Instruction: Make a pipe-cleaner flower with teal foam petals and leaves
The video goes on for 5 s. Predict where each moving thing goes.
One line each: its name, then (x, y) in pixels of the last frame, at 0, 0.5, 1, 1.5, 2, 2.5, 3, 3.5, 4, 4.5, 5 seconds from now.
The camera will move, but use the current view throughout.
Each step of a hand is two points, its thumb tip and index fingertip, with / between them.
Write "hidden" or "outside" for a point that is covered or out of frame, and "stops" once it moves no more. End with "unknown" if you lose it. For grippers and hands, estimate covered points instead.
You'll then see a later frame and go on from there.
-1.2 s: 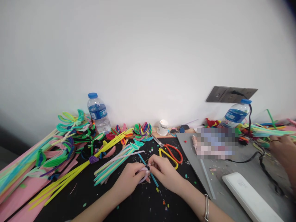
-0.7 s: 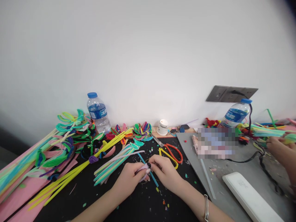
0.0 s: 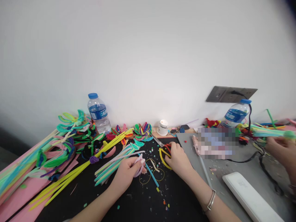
pale pink pipe-cleaner petal: (140, 166) (136, 162) (136, 161) (137, 162) (137, 161) (137, 161) (142, 168) (145, 173) (146, 171) (144, 169) (145, 172)
scissors with red and yellow handles: (166, 150) (167, 143) (157, 161) (157, 161) (158, 161) (167, 147) (167, 150) stops
left hand: (144, 159)/(144, 172) (139, 154)/(141, 164) (139, 154)/(141, 165) (139, 157)/(141, 167) (140, 156)/(140, 168) (140, 156)/(141, 167) (146, 162)/(146, 175) (150, 171)/(149, 180) (150, 170)/(148, 178) (143, 160)/(144, 164) (145, 164)/(149, 171)
right hand: (168, 156)/(169, 148) (169, 149)/(172, 150) (155, 168)/(160, 161) (154, 170)/(160, 163) (161, 164)/(164, 164) (166, 149)/(170, 152) (159, 155)/(157, 154) (151, 166)/(151, 171) (151, 165)/(153, 169) (151, 162)/(152, 166) (149, 163)/(151, 166)

